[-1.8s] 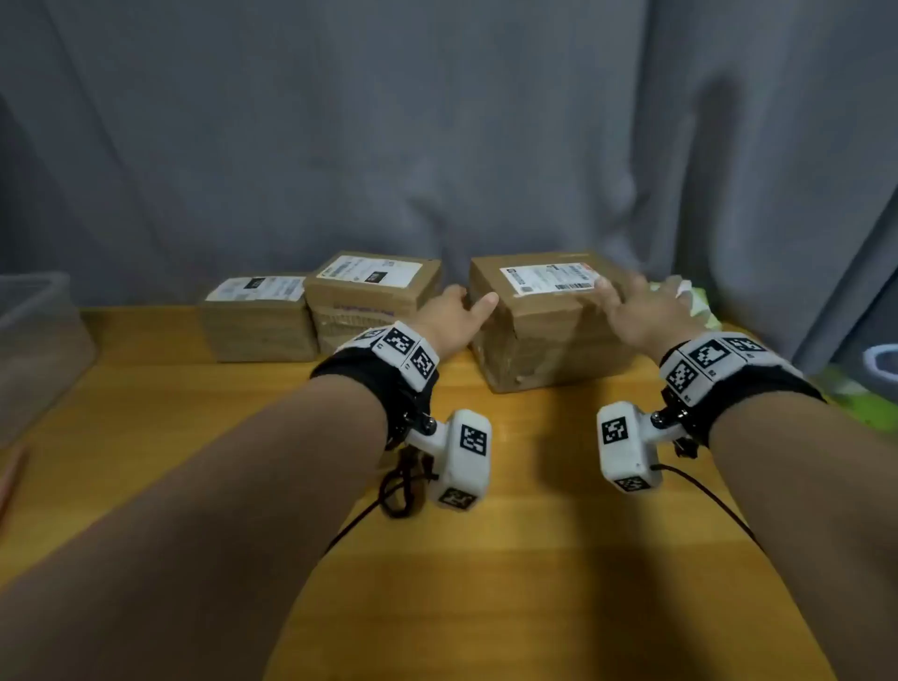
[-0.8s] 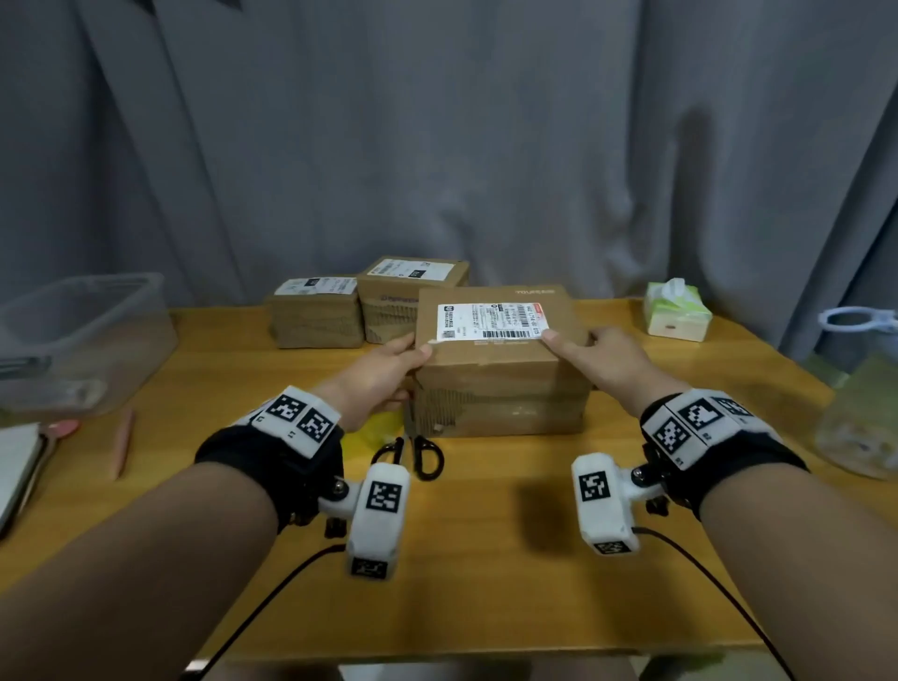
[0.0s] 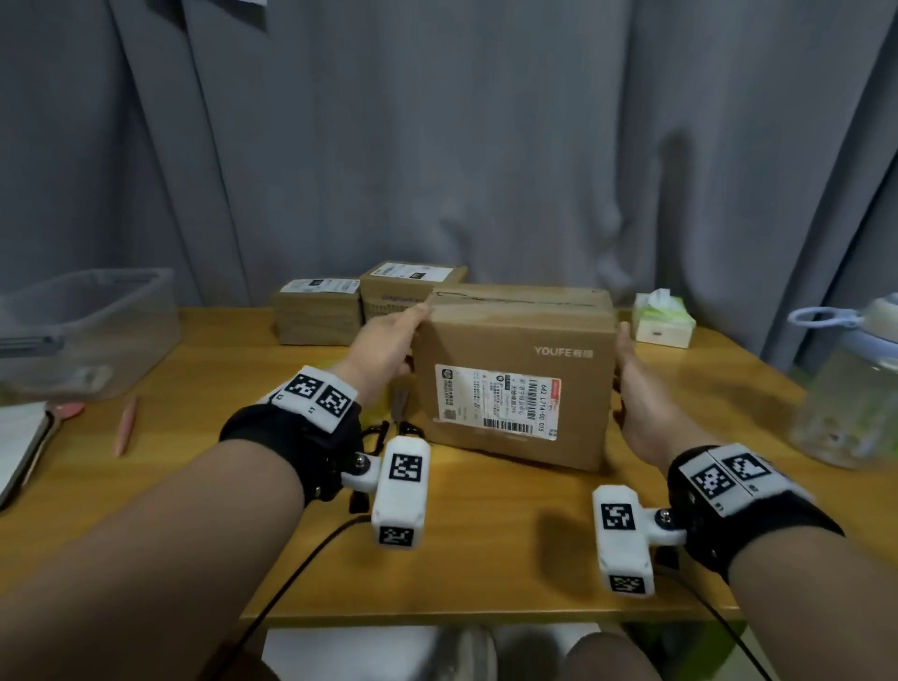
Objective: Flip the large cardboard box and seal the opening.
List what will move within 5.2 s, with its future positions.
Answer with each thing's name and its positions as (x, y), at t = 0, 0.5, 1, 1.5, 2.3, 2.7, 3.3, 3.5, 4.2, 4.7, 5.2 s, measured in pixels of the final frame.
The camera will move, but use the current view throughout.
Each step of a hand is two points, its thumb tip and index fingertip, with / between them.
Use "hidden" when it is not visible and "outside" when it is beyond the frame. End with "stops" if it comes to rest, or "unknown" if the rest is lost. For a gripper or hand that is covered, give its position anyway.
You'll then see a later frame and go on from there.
large cardboard box: (516, 374) (543, 324) (542, 370) (504, 361) stops
yellow tape roll: (373, 407) (373, 407) (373, 407) (373, 407) (373, 407) (373, 407) (340, 373) (333, 314) (320, 314) (290, 336) (339, 347)
left hand: (427, 300)/(429, 319) (459, 325)/(457, 320) (495, 346)/(499, 339) (491, 348)/(504, 338) (481, 337)/(485, 320) (469, 326)/(461, 322) (381, 364)/(364, 364) (361, 279)/(363, 316) (405, 279)/(403, 320) (393, 295)/(397, 297) (420, 308)/(415, 315)
right hand: (618, 319)/(586, 332) (531, 325)/(567, 253) (542, 321)/(545, 308) (525, 332)/(522, 314) (504, 329)/(503, 315) (470, 333)/(497, 314) (460, 303)/(461, 301) (428, 283)/(430, 275) (420, 268)/(430, 280) (425, 279)/(440, 304) (468, 319)/(470, 335)

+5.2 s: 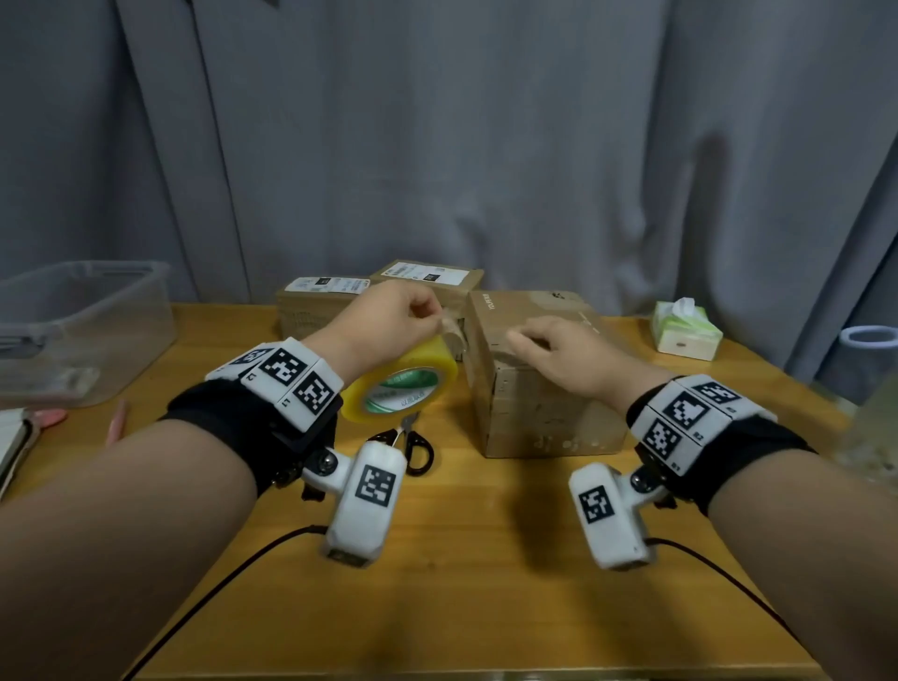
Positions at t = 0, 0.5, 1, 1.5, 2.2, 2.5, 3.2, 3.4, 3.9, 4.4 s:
yellow tape roll: (400, 379) (416, 371) (418, 351) (431, 374) (441, 389) (444, 391) (459, 396) (428, 411) (437, 416) (437, 417)
left hand: (449, 316)/(442, 323) (461, 307)/(452, 295) (412, 296)/(412, 320) (487, 319)/(437, 339) (498, 341)/(458, 350) (503, 342)/(469, 344) (478, 339)/(465, 360) (477, 345)/(451, 377) (481, 364)/(446, 377) (487, 396)/(486, 367)
right hand: (502, 329)/(500, 346) (474, 288)/(490, 301) (481, 272)/(488, 289) (562, 313)/(584, 321) (580, 329)/(613, 313) (505, 324)/(509, 300) (518, 325)/(529, 309) (519, 327)/(527, 308) (504, 341)/(525, 317) (518, 346)/(528, 316)

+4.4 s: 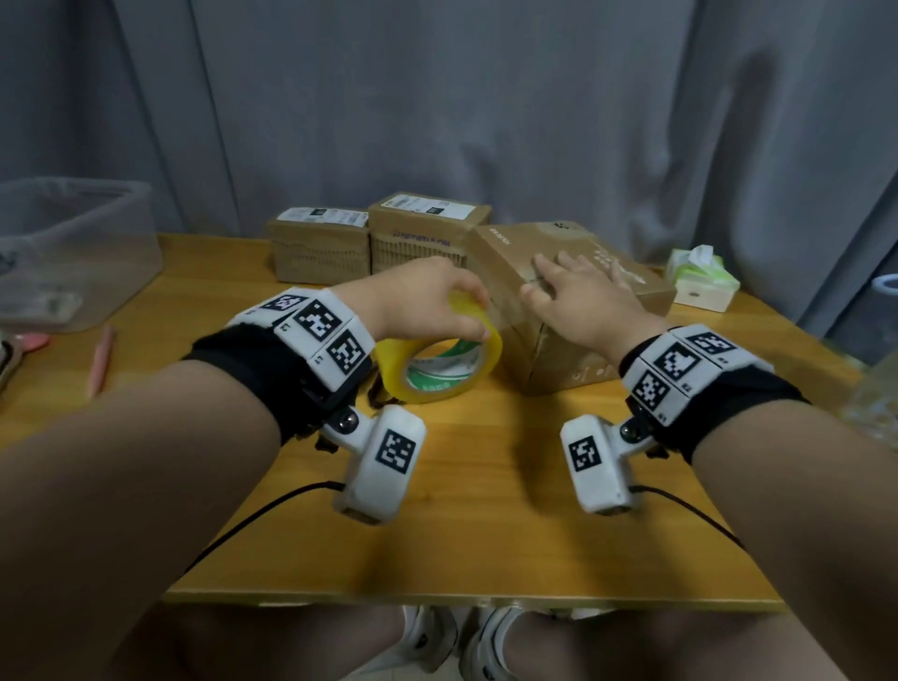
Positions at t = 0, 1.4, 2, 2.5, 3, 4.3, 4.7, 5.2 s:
yellow tape roll: (438, 350) (464, 348) (464, 348) (464, 348) (463, 349) (449, 351) (444, 352) (435, 347)
black-handled scissors: (377, 395) (371, 376) (478, 194) (515, 219) (540, 242) (594, 291) (591, 386) (540, 370)
left hand: (492, 331)/(492, 302) (397, 374)/(355, 374) (457, 170)/(479, 188) (505, 194)/(539, 203) (510, 325)/(492, 282) (495, 312)/(477, 310) (489, 311)/(471, 310) (477, 310)/(467, 314)
right hand: (527, 282)/(539, 252) (528, 277)/(537, 258) (532, 187)/(496, 200) (489, 250)/(501, 222) (510, 271)/(561, 243) (548, 282)/(567, 323) (558, 371)/(571, 420) (509, 342)/(519, 395)

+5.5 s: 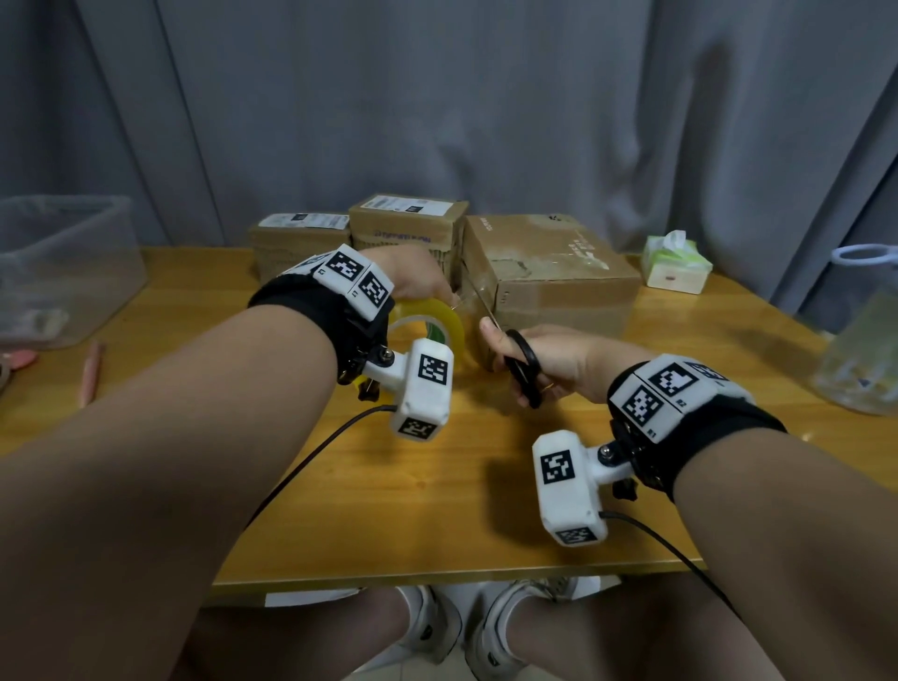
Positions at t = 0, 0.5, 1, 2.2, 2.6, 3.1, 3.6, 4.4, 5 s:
yellow tape roll: (418, 337) (420, 343) (400, 359) (392, 351) (380, 349) (446, 306) (576, 291) (604, 336) (590, 333)
black-handled scissors: (509, 345) (534, 347) (531, 389) (490, 398) stops
left hand: (459, 301)/(449, 305) (465, 308)/(443, 314) (440, 298)/(434, 304) (436, 292)/(433, 298) (404, 272)/(402, 275) (435, 218)/(428, 223) (527, 193)/(518, 198) (531, 233)/(517, 243) (510, 238)/(497, 247)
right hand: (478, 314)/(490, 368) (501, 340)/(528, 369) (501, 416)/(528, 398) (501, 273)/(505, 249) (447, 276)/(454, 257) (443, 238)/(450, 236) (530, 214)/(537, 207) (574, 257)/(580, 268) (555, 271)/(562, 274)

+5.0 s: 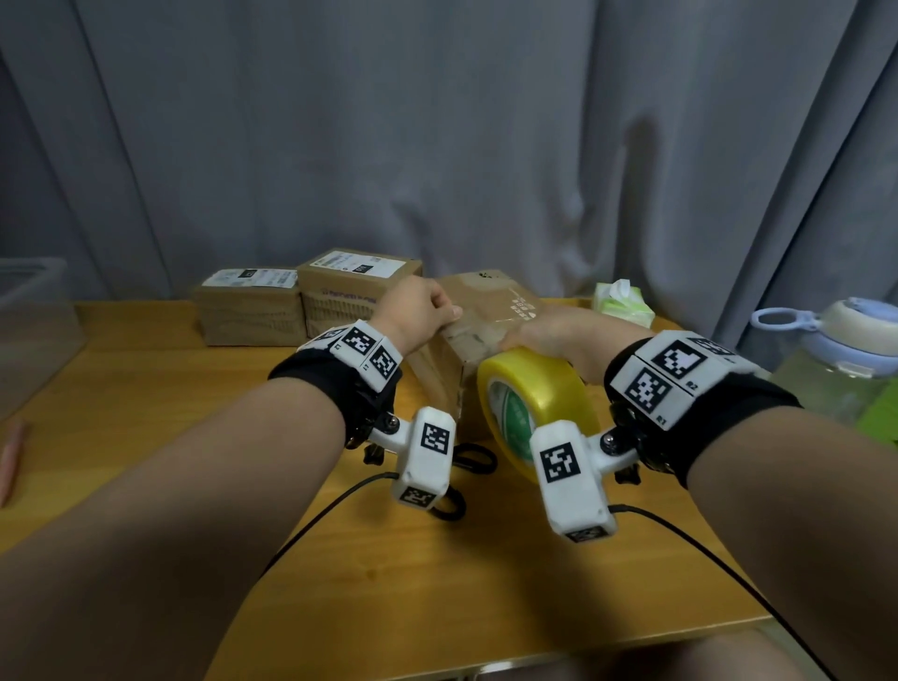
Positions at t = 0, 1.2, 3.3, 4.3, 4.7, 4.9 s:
large cardboard box: (484, 337) (484, 337) (490, 356) (486, 363) (481, 375) (481, 375)
yellow tape roll: (533, 413) (523, 420) (340, 403) (343, 389) stops
left hand: (459, 306)/(447, 314) (449, 303)/(460, 293) (365, 340)/(353, 349) (376, 331)/(345, 356) (371, 320)/(336, 351) (370, 318)/(350, 345)
right hand: (500, 346)/(508, 347) (484, 354)/(502, 352) (416, 313)/(417, 300) (430, 325)/(445, 295) (434, 325)/(455, 298) (420, 327)/(447, 302)

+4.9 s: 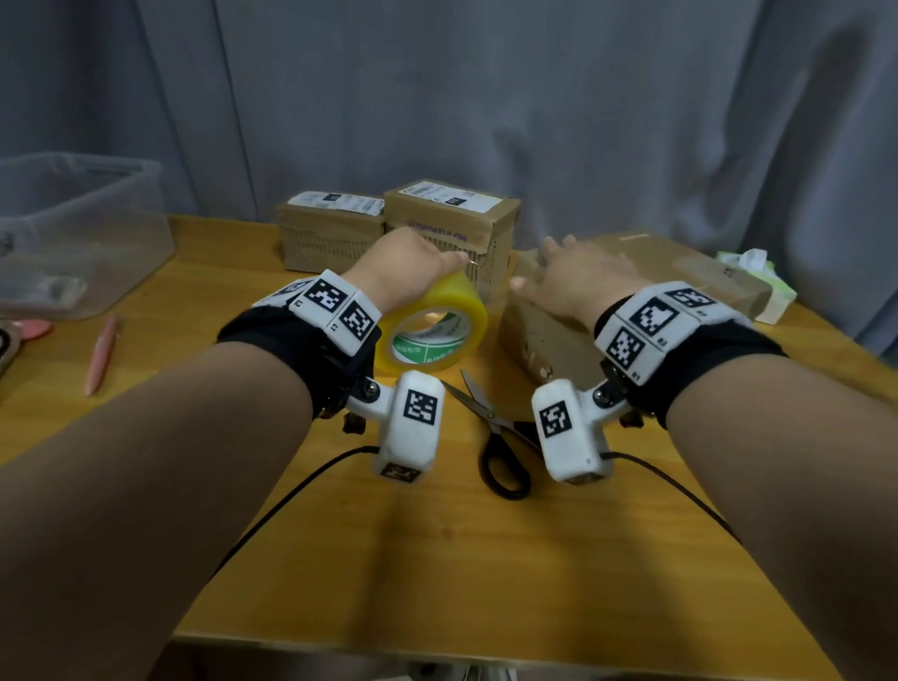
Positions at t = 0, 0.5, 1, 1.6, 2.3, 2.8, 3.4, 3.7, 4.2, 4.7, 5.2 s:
yellow tape roll: (429, 326) (432, 329) (439, 339) (435, 361) (456, 354) (455, 352) (440, 362) (432, 361) (414, 375) (421, 375) (419, 345)
black-handled scissors: (495, 433) (495, 433) (495, 433) (586, 383) (606, 348) (575, 343) (575, 347) (577, 349) (589, 381) (578, 426) (565, 426)
left hand: (467, 250)/(443, 277) (474, 257)/(441, 290) (471, 242)/(454, 274) (490, 309)/(463, 268) (503, 293)/(468, 310) (488, 311)/(466, 309) (475, 313)/(451, 308) (470, 313)/(446, 309) (452, 296)/(444, 305) (461, 298)/(456, 305) (437, 256)/(433, 268)
right hand: (520, 270)/(552, 246) (520, 260)/(543, 234) (495, 354)/(521, 352) (603, 392)/(622, 404) (590, 353)/(609, 379) (546, 334)/(571, 364) (557, 360)/(562, 361) (560, 372)/(559, 361) (579, 415)/(566, 385) (567, 480)/(560, 422) (522, 265)/(533, 239)

